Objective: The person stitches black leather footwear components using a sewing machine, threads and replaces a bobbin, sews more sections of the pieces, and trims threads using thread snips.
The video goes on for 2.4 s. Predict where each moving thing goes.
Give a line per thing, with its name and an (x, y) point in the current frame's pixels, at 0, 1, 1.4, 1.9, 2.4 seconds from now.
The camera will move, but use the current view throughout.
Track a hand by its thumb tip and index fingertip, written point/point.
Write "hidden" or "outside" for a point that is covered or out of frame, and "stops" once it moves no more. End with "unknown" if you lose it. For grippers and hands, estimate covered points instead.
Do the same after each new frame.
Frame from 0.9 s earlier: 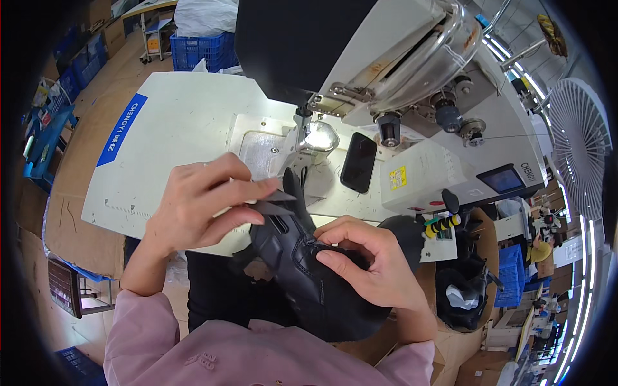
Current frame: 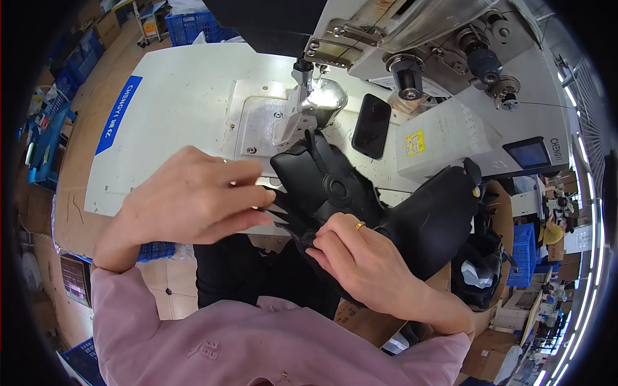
black leather shoe upper: (372, 217) (355, 220) (340, 217) (340, 212) (357, 229)
metal thread snips: (270, 206) (254, 153) (253, 164) (256, 142) hidden
left hand: (260, 220)/(265, 198) (250, 163)/(256, 134) (262, 175)/(263, 159) (254, 153)/(257, 137) (329, 225)/(340, 208)
right hand: (321, 252)/(335, 251) (329, 287)/(329, 285) (324, 288)/(322, 285) (387, 220)/(447, 200) (379, 238)/(412, 222)

